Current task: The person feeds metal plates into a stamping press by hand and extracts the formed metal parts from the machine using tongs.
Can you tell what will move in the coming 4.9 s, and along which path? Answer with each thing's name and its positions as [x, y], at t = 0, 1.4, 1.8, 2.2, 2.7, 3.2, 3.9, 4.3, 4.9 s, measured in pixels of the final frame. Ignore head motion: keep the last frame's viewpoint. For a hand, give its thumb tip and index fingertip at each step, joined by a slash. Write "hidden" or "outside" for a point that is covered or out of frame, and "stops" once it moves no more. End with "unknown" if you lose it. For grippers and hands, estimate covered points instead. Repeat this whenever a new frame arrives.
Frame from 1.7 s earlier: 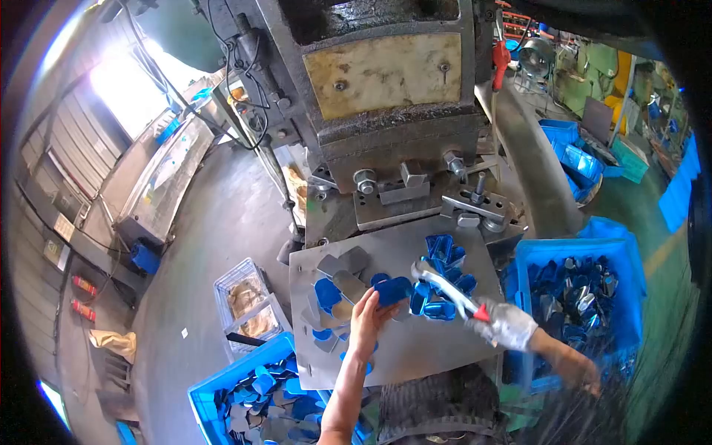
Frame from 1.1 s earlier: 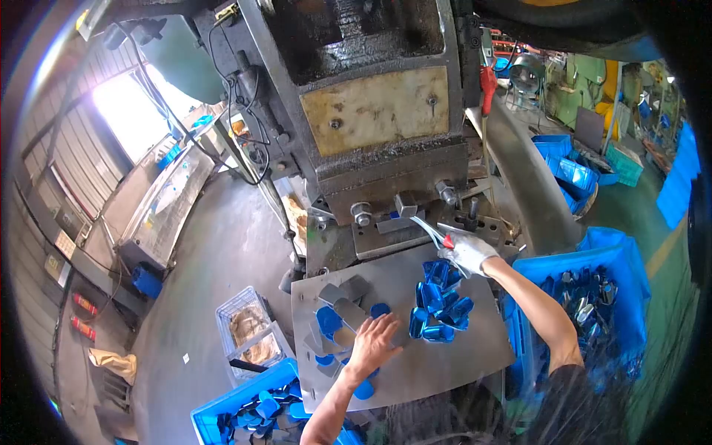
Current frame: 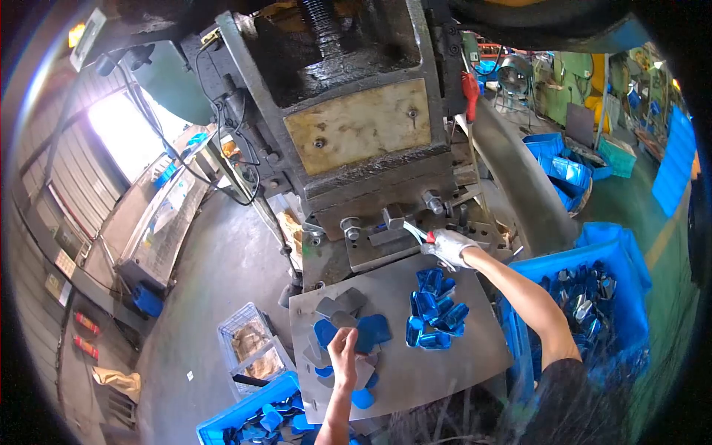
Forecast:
metal tongs with red grips: [419, 235] [438, 325] [418, 248] [437, 262] [434, 299] [417, 238] [426, 249] [434, 316] [436, 308]
blue-coated metal plate: [380, 228] hidden hidden [409, 238] hidden hidden hidden hidden hidden
blue-coated metal plate: [372, 332] [390, 342] [384, 344] [371, 333] [392, 281] [382, 227] [378, 228] [378, 228] hidden
blue-coated metal plate: [376, 324] [376, 324] [376, 324] [376, 324] [376, 324] [375, 332] [372, 342] [380, 349] [378, 338]
left hand: [355, 330]/[360, 333] [375, 337]/[386, 336] [369, 339]/[381, 337] [354, 332]/[367, 326] [379, 323]/[369, 307] [377, 329]/[373, 322] [371, 351]/[370, 330] [379, 356]/[379, 346] [368, 342]/[372, 343]
right hand: [424, 250]/[435, 253] [457, 352]/[457, 342] [417, 264]/[421, 266] [443, 285]/[448, 287] [452, 326]/[460, 312] [421, 254]/[431, 249] [436, 266]/[442, 271] [453, 339]/[457, 334] [454, 334]/[461, 325]

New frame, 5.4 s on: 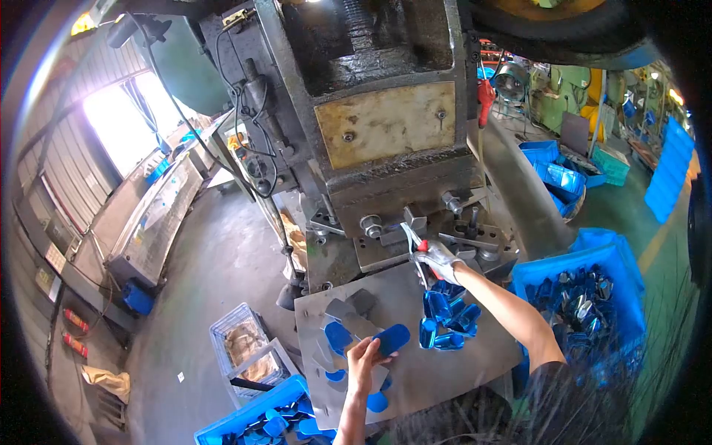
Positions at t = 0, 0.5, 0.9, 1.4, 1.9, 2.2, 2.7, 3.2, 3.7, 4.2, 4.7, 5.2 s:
metal tongs with red grips: [415, 243] [460, 302] [455, 298] [431, 237] [434, 230] [445, 239] [440, 239] [473, 305] [449, 301] [422, 247] [449, 333] [444, 249]
blue-coated metal plate: [390, 339] [395, 321] [415, 281] hidden hidden hidden hidden hidden hidden hidden hidden hidden
blue-coated metal plate: hidden hidden hidden hidden hidden hidden hidden [338, 317] [372, 332] [397, 343] [406, 321] [405, 228]
left hand: [377, 340]/[385, 342] [377, 320]/[387, 321] [375, 318]/[361, 301] [368, 343]/[358, 321] [355, 344]/[355, 325] [356, 343]/[356, 325] [358, 339]/[359, 326] [347, 332]/[345, 329] [374, 343]/[363, 324] [387, 346]/[384, 337] [393, 324]/[393, 316] [361, 336]/[354, 308]
right hand: [414, 256]/[418, 259] [469, 336]/[480, 332] [473, 326]/[484, 317] [435, 251]/[444, 245] [440, 240]/[448, 237] [452, 257]/[463, 260] [443, 250]/[445, 256] [492, 330]/[495, 331] [467, 330]/[467, 322] [418, 257]/[420, 260] [472, 356]/[475, 338] [453, 269]/[464, 266]

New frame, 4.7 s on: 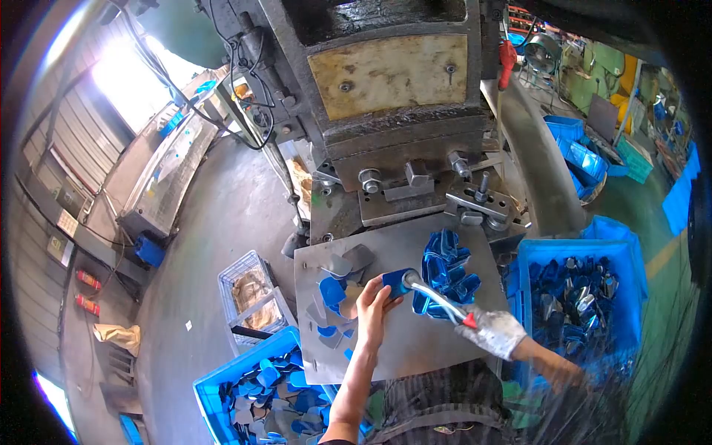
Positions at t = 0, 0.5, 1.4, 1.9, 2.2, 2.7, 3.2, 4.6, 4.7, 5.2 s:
metal tongs with red grips: [442, 301] [448, 212] [440, 188] [455, 274] [456, 295] [449, 277] [428, 208] [436, 204] [435, 202] [441, 195]
blue-coated metal plate: [398, 283] [408, 185] hidden hidden hidden hidden hidden hidden hidden hidden
blue-coated metal plate: hidden hidden [384, 286] [369, 285] [381, 297] [397, 296] [391, 295] [398, 183] [398, 184] hidden
left hand: [385, 285]/[387, 276] [352, 293]/[347, 264] [384, 298]/[383, 276] [368, 288]/[362, 279] [375, 299]/[371, 289] [388, 301]/[387, 292] [381, 300]/[375, 286] [389, 317]/[387, 291] [389, 316]/[388, 291] [381, 307]/[381, 295]
right hand: [461, 331]/[468, 311] [454, 235]/[467, 233] [448, 200]/[457, 197] [474, 301]/[476, 298] [469, 326]/[469, 323] [461, 307]/[468, 299] [426, 224]/[432, 228] [441, 221]/[449, 217] [439, 218]/[448, 213] [447, 209]/[455, 205]

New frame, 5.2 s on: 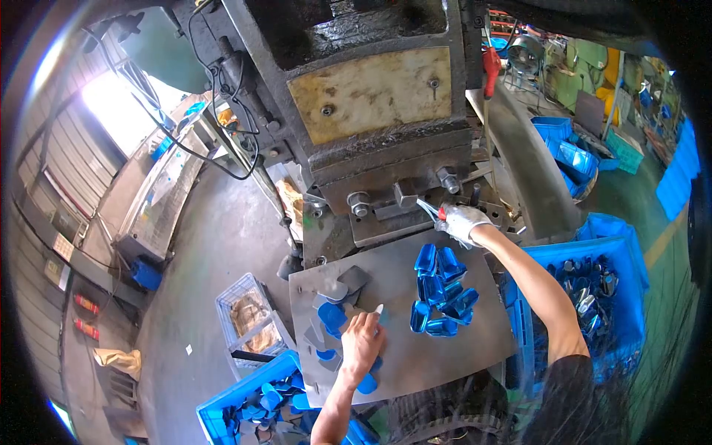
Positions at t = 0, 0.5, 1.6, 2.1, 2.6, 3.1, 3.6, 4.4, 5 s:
metal tongs with red grips: [432, 211] [428, 212] [456, 298] [428, 228] [456, 260] [445, 259] [426, 217] [424, 213] [434, 231]
blue-coated metal plate: [380, 315] [377, 317] [384, 310] [380, 311] [387, 311] [403, 237] hidden hidden hidden
blue-coated metal plate: hidden hidden hidden hidden hidden hidden hidden [374, 327] [391, 328]
left hand: [378, 328]/[378, 317] [370, 319]/[368, 315] [382, 316]/[379, 313] [378, 316]/[375, 307] [378, 308]/[377, 301] [348, 293]/[328, 278] [333, 292]/[321, 275] [376, 327]/[375, 311] [385, 338]/[384, 326]
right hand: [439, 225]/[447, 220] [432, 229]/[440, 230] [472, 325]/[469, 325] [429, 251]/[432, 253] [467, 288]/[478, 287] [459, 289]/[470, 278] [432, 233]/[441, 229] [428, 225]/[438, 224] [441, 255]/[447, 258]

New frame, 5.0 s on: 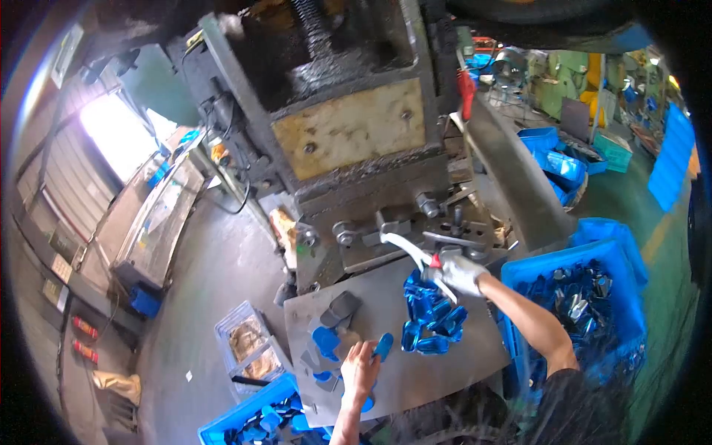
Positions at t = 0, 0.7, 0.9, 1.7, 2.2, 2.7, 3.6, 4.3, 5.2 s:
metal tongs with red grips: [417, 254] [444, 315] [439, 311] [430, 322] [409, 249] [439, 283] [411, 239] [424, 247] [435, 314]
blue-coated metal plate: [383, 347] [374, 346] [376, 343] [380, 339] [381, 335] [380, 328] hidden hidden hidden
blue-coated metal plate: hidden hidden hidden hidden hidden hidden [350, 304] [353, 325] [390, 336]
left hand: [377, 357]/[375, 346] [367, 348]/[363, 342] [372, 349]/[369, 345] [369, 342]/[371, 343] [371, 338]/[373, 340] [366, 330]/[370, 332] [356, 315]/[348, 300] [347, 329]/[346, 313] [371, 340]/[382, 335]
right hand: [425, 275]/[432, 278] [459, 336]/[453, 338] [456, 340]/[456, 338] [448, 351]/[453, 340] [409, 265]/[415, 270] [451, 309]/[460, 308] [417, 255]/[426, 248] [436, 267]/[447, 264] [458, 341]/[455, 329]

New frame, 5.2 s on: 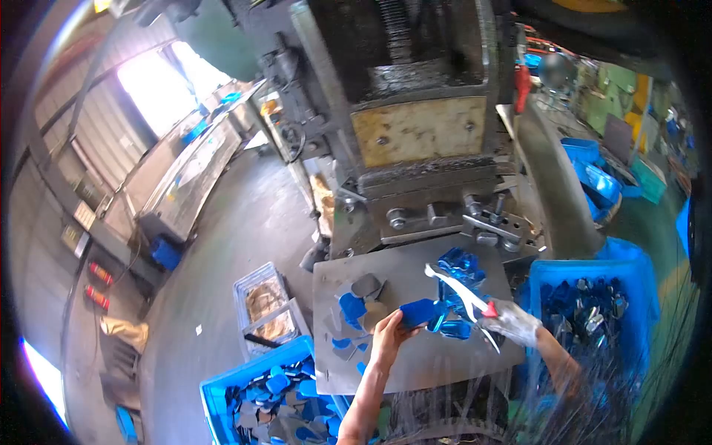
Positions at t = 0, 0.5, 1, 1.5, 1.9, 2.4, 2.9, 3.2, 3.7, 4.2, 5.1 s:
metal tongs with red grips: [466, 296] [441, 227] [462, 308] [456, 225] [454, 219] [467, 242] [457, 307] [460, 285] [440, 222] [453, 313] [452, 220]
blue-coated metal plate: [418, 311] [409, 310] [421, 301] hidden hidden hidden hidden hidden hidden [409, 269] [402, 278]
left hand: [399, 313]/[410, 309] [392, 313]/[401, 312] [400, 303]/[411, 302] [396, 312]/[406, 310] [399, 314]/[408, 312] [393, 314]/[401, 310] [405, 312]/[412, 306] [407, 313]/[413, 307] [397, 310]/[405, 307] [402, 298]/[412, 296] [399, 293]/[397, 275]
right hand: [483, 326]/[482, 315] [438, 237]/[441, 241] [483, 335]/[491, 322] [462, 249]/[470, 244] [458, 234]/[466, 229] [486, 265]/[483, 263] [473, 340]/[475, 336] [477, 319]/[483, 308] [439, 232]/[442, 238] [477, 336]/[485, 319] [454, 234]/[464, 229]

